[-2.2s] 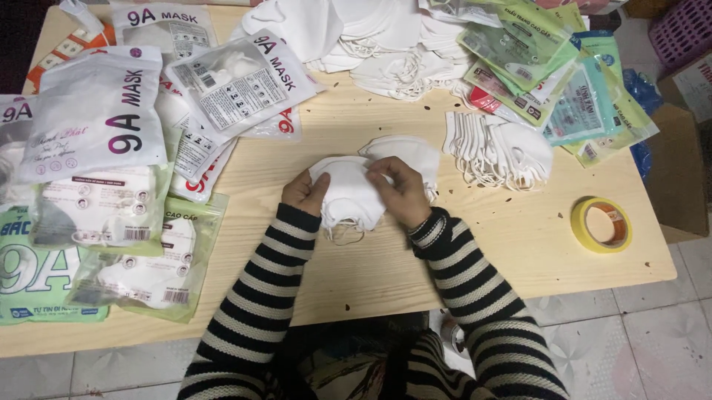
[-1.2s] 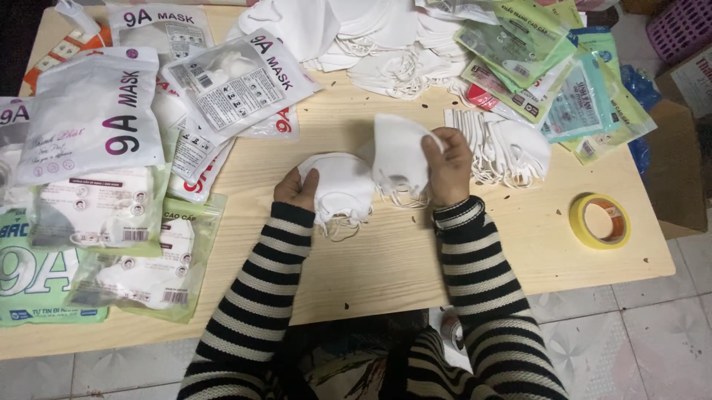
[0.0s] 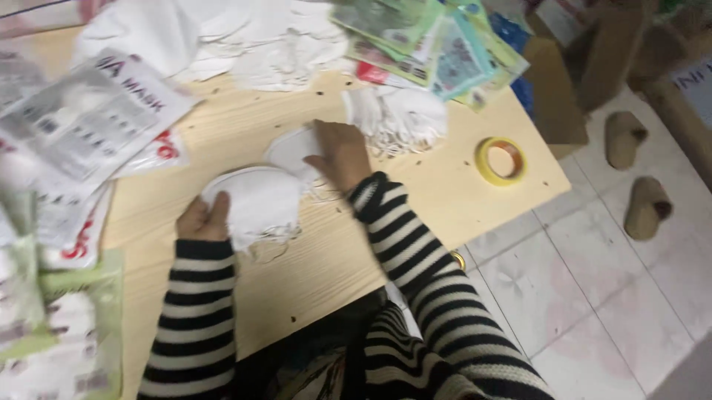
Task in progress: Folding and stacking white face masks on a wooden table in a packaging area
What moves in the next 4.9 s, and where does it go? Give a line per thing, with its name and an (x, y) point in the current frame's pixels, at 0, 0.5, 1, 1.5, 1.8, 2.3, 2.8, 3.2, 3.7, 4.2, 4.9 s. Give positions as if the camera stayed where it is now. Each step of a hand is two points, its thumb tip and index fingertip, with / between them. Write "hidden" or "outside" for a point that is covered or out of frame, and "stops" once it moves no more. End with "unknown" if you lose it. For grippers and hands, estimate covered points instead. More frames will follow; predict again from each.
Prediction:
stack of white face masks: (256, 208) (260, 209) (265, 213) (270, 210) (271, 212) (271, 213) (271, 211) (266, 216) (272, 211) stops
white folded face mask: (298, 150) (312, 150) (270, 206) (270, 205) hidden hidden hidden hidden hidden hidden hidden
white folded face mask: hidden hidden (310, 155) (310, 155) (310, 155) (310, 155) (311, 159) (302, 163) (276, 201) hidden hidden
left hand: (224, 191)/(216, 185) (221, 195)/(223, 191) (227, 197)/(229, 190) (239, 194)/(236, 190) (244, 191)/(238, 190) (245, 192)/(239, 188) (240, 193)/(236, 188) (238, 193)/(232, 186) (244, 195)/(243, 189) (239, 193)/(235, 187) (240, 191)/(234, 186)
right hand: (305, 161)/(317, 121) (337, 129)/(342, 124) (285, 183)/(285, 170) (308, 164)/(307, 155) (314, 170)/(322, 134) (313, 170)/(325, 128) (326, 150)/(326, 146) (317, 144)/(320, 141) (288, 175)/(287, 170) (313, 170)/(325, 133) (317, 158)/(322, 144)

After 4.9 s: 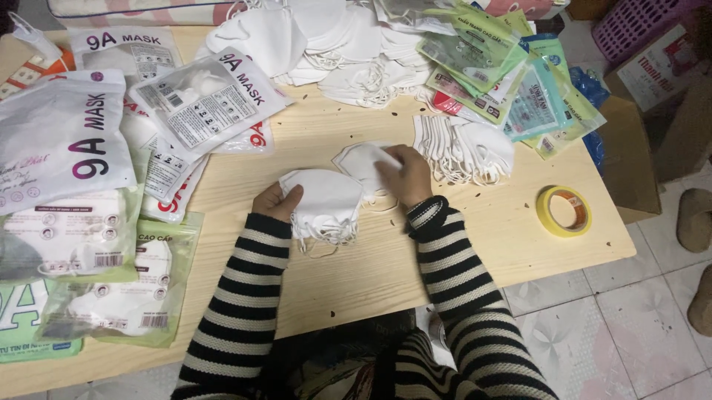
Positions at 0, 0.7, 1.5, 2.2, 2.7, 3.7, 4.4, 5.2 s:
stack of white face masks: (324, 203) (322, 203) (315, 196) (320, 192) (321, 186) (329, 180) stops
white folded face mask: (368, 163) (325, 191) hidden hidden hidden hidden hidden hidden
white folded face mask: hidden (375, 158) (404, 134) (396, 146) stops
left hand: (301, 182)/(295, 176) (299, 181)/(298, 178) (289, 181)/(263, 159) (273, 171)/(283, 163) (278, 175)/(295, 150) (304, 177)/(294, 149) (316, 198)/(295, 176) (307, 195)/(301, 190)
right hand: (376, 165)/(383, 152) (338, 187)/(344, 154) (387, 167)/(386, 144) (332, 210)/(331, 174) (318, 215)/(336, 151) (325, 195)/(350, 143) (325, 207)/(337, 169) (333, 195)/(344, 170)

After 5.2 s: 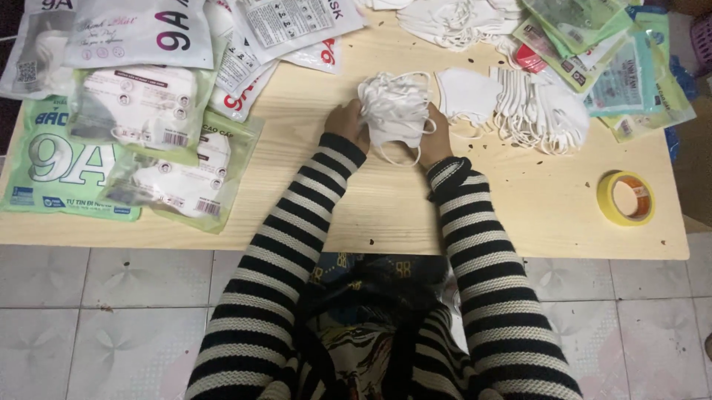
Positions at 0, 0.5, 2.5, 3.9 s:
stack of white face masks: (395, 111) (397, 114) (398, 114) (374, 128)
left hand: (366, 124)/(361, 118) (366, 125)/(367, 113) (369, 84)/(372, 84) (361, 92)/(346, 101)

